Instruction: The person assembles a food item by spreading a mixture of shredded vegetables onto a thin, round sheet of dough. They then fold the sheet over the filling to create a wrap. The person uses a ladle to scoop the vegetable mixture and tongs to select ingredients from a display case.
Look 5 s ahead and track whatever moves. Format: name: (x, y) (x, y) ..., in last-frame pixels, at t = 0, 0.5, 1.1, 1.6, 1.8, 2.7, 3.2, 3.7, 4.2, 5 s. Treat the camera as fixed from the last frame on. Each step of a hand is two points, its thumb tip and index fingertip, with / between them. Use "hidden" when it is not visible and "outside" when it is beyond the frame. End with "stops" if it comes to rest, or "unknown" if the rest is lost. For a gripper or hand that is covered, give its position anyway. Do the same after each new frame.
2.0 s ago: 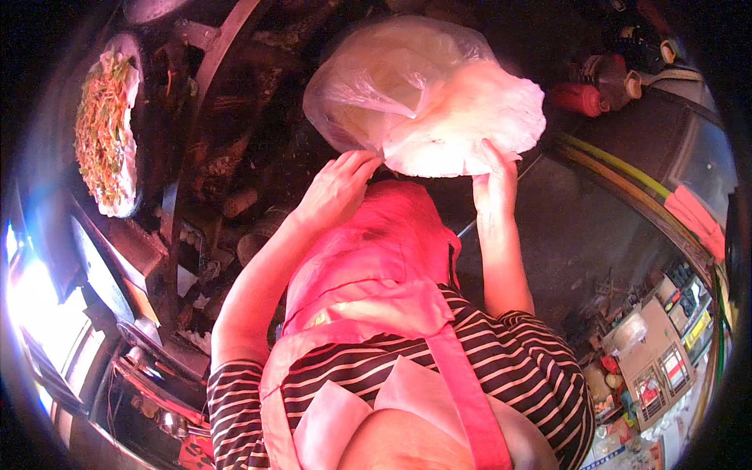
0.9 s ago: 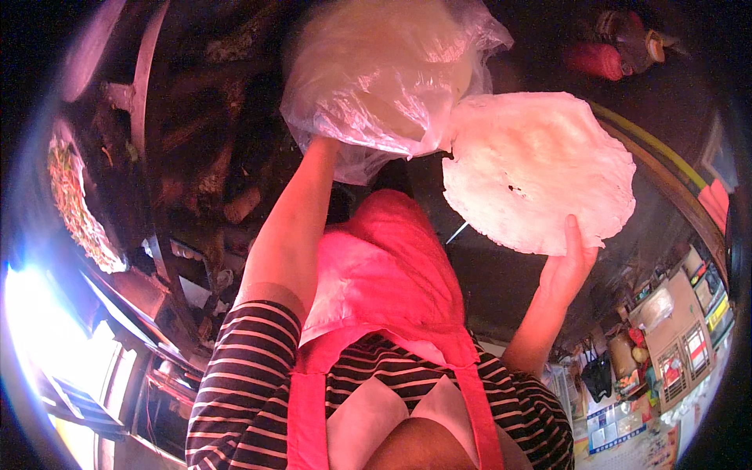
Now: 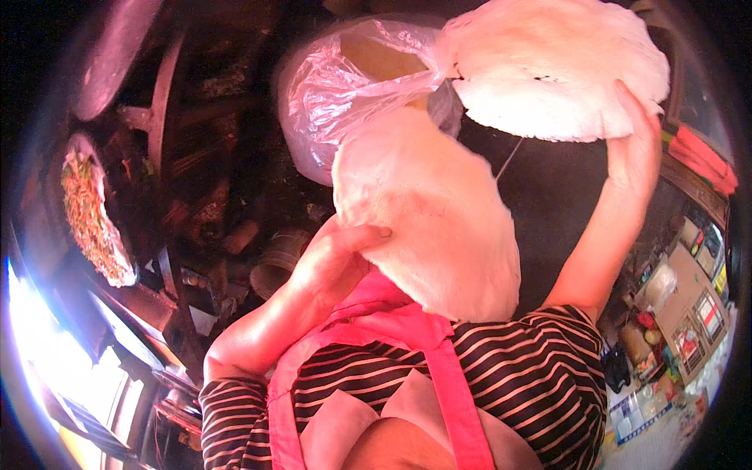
thin round dough sheet: (555, 68) (381, 62) (350, 51) outside (275, 39) (257, 132) stops
thin round dough sheet: (425, 214) (359, 224) (439, 247) (226, 346) (175, 346) (40, 299) (88, 244) (94, 230) (99, 217) (105, 207)
left hand: (386, 227)/(398, 194) (290, 278)/(306, 233) (371, 264)/(394, 216) (225, 404)/(230, 325) (188, 407)/(171, 328) (80, 323)/(73, 313) (114, 278)/(108, 272) (97, 239)/(76, 225) (101, 228)/(80, 216) (76, 205)/(65, 192)
right hand: (618, 81)/(619, 69) (443, 46)/(440, 38) outside unknown

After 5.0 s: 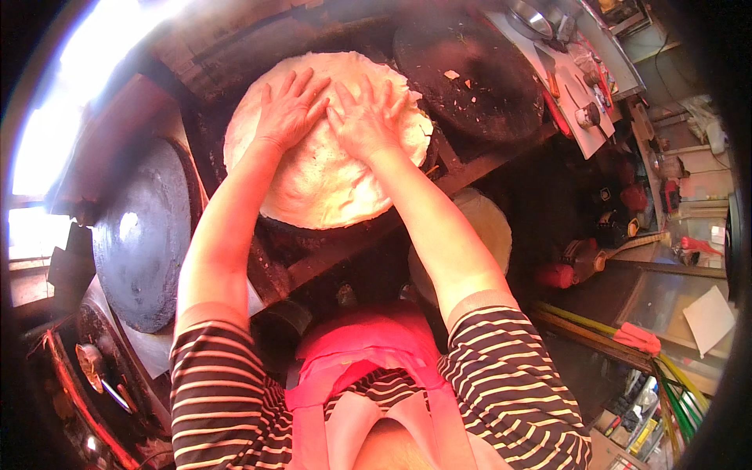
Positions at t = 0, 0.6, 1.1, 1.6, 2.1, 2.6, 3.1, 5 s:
thin round dough sheet: (328, 140) (326, 136) (329, 137) (353, 130) (340, 117) (340, 118) (344, 130) (320, 130)
left hand: (327, 97)/(326, 71) (321, 108)/(321, 86) (327, 161)/(308, 126) (369, 187)/(366, 179) (357, 154)/(352, 155) (351, 148)/(346, 149) (376, 179)/(366, 165) (299, 174)/(279, 124)
right hand: (332, 110)/(343, 80) (321, 152)/(333, 111) (432, 120)/(434, 106) (429, 119)/(433, 116) (441, 145)/(445, 141) (443, 160)/(446, 161) (421, 144)/(435, 122) (320, 118)/(321, 86)

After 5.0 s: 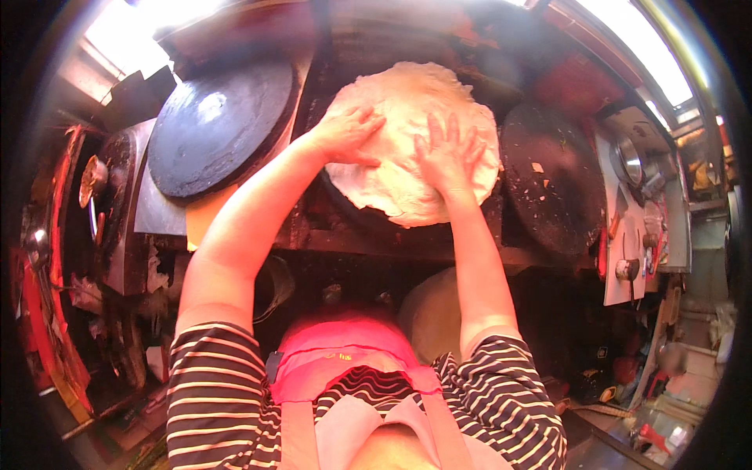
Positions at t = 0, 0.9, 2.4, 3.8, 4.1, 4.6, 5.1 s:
thin round dough sheet: (411, 143) (423, 148) (416, 146) (411, 143) (410, 138) (416, 134) (413, 126)
left hand: (373, 164)/(384, 117) (345, 162)/(375, 118) (349, 147)/(350, 119) (310, 270)/(301, 258) (212, 136)/(181, 111) (198, 230)/(194, 237) (384, 437)/(389, 439)
right hand: (418, 134)/(434, 110) (481, 173)/(497, 148) (452, 164)/(460, 128) (426, 133)/(436, 107) (391, 145)/(400, 115) (406, 140)/(409, 110) (385, 121)/(383, 95)

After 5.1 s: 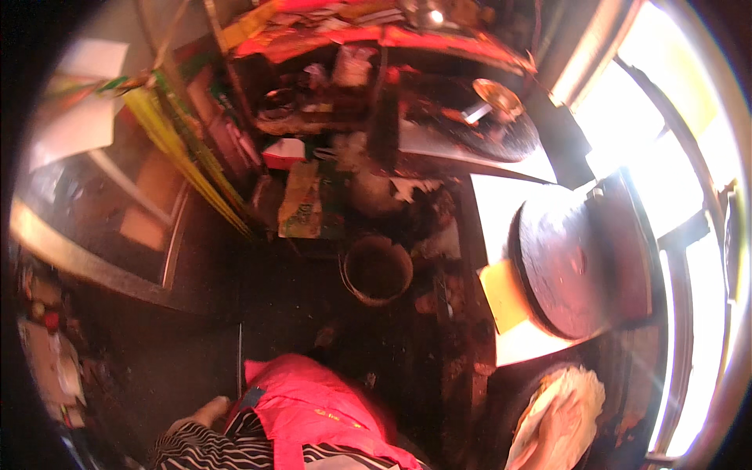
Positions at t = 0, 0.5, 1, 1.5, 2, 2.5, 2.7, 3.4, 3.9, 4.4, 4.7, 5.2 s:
steel ladle with long handle: (497, 100) (497, 100) (497, 100) (497, 100) (497, 98) (463, 73) (421, 78) (175, 339) (116, 359) (93, 348) (75, 307) (73, 264)
pair of wooden chopsticks: hidden hidden hidden (502, 103) (525, 98) (510, 114) (496, 122) hidden hidden hidden hidden hidden
left hand: (231, 410)/(228, 414) (226, 447)/(230, 452) (197, 393)/(198, 399) (297, 224)/(302, 224) (483, 109)/(482, 122) (445, 106)/(442, 110) (380, 127)/(383, 123) (178, 400)/(181, 392) (131, 395)/(134, 393) (103, 370)/(105, 370) (81, 334)/(84, 333) (75, 286)/(77, 288)
right hand: (560, 399)/(578, 392) (410, 361)/(415, 350) (325, 315)/(330, 308) (502, 117)/(526, 131) (524, 109)/(524, 111) (519, 135)/(521, 137) (491, 145)/(502, 142) (248, 294)/(250, 287) (175, 340)/(181, 334) (148, 319)/(153, 317) (175, 332)/(180, 334) (139, 278)/(140, 278)

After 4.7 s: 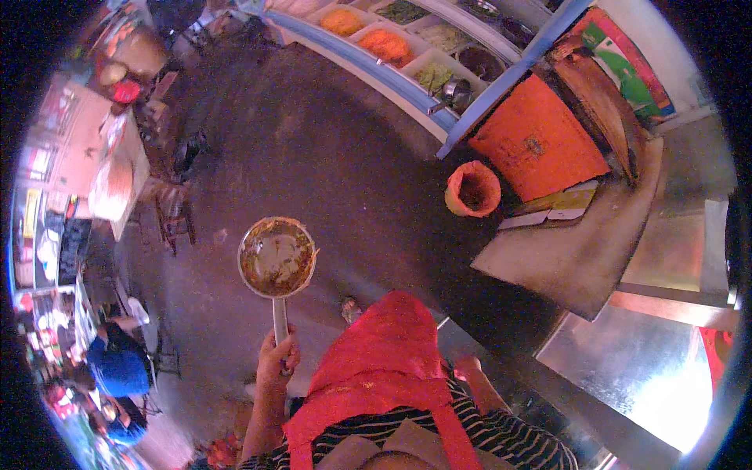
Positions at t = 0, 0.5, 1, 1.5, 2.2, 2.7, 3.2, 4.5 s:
steel ladle with long handle: (277, 256) (284, 112) (301, 39) (347, 15) (373, 16) (377, 16) (394, 19) (390, 17)
metal tongs: hidden hidden (379, 37) (397, 42) (409, 29) (420, 38) (412, 12) (421, 12)
clump of chopped lettuce: hidden hidden hidden hidden hidden (433, 59) (423, 33) (391, 20)
left hand: (291, 338)/(292, 329) (277, 183)/(276, 184) (277, 81)/(278, 85) (312, 38)/(313, 42) (332, 27)/(334, 31) (335, 26)/(337, 29) (359, 31)/(359, 33) (360, 30)/(359, 33)
right hand: (459, 369)/(459, 371) (426, 250)/(426, 249) (393, 166)/(400, 169) (369, 69)/(388, 69) (389, 60)/(406, 66) (419, 62)/(417, 66) (401, 42)/(407, 48) (424, 35)/(436, 39)

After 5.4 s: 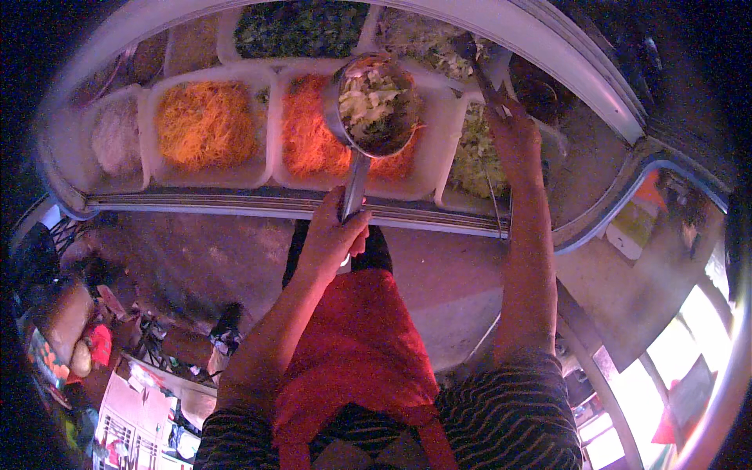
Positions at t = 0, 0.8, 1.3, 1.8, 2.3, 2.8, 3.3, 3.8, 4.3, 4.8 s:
steel ladle with long handle: (375, 106) (321, 135) (304, 107) (302, 104) (307, 98) (305, 94) (295, 104) (298, 149) (321, 152) (323, 153)
metal tongs: (484, 80) (376, 52) (383, 40) (395, 47) (385, 84) (351, 120) (437, 156) (431, 175) (435, 188) (435, 184)
clump of pale shredded cabbage: (458, 54) (305, 130) (286, 107) (286, 105) (290, 101) (282, 110) hidden hidden hidden hidden
clump of dark leafy greens: hidden hidden (342, 28) (353, 25) (325, 47) (293, 77) (297, 104) (299, 147) (322, 151) (323, 151)
left hand: (370, 211)/(363, 202) (329, 247)/(325, 236) (324, 213)/(319, 207) (323, 206)/(317, 203) (328, 202)/(321, 198) (325, 205)/(322, 197) (309, 221)/(307, 209) (299, 264)/(296, 248) (316, 260)/(313, 249) (318, 262)/(314, 250)
right hand: (487, 109)/(495, 97) (380, 76)/(388, 57) (394, 62)/(399, 43) (407, 81)/(416, 62) (408, 136)/(417, 105) (384, 185)/(391, 137) (448, 213)/(464, 179) (430, 199)/(431, 196) (434, 214)/(446, 197) (442, 218)/(451, 202)

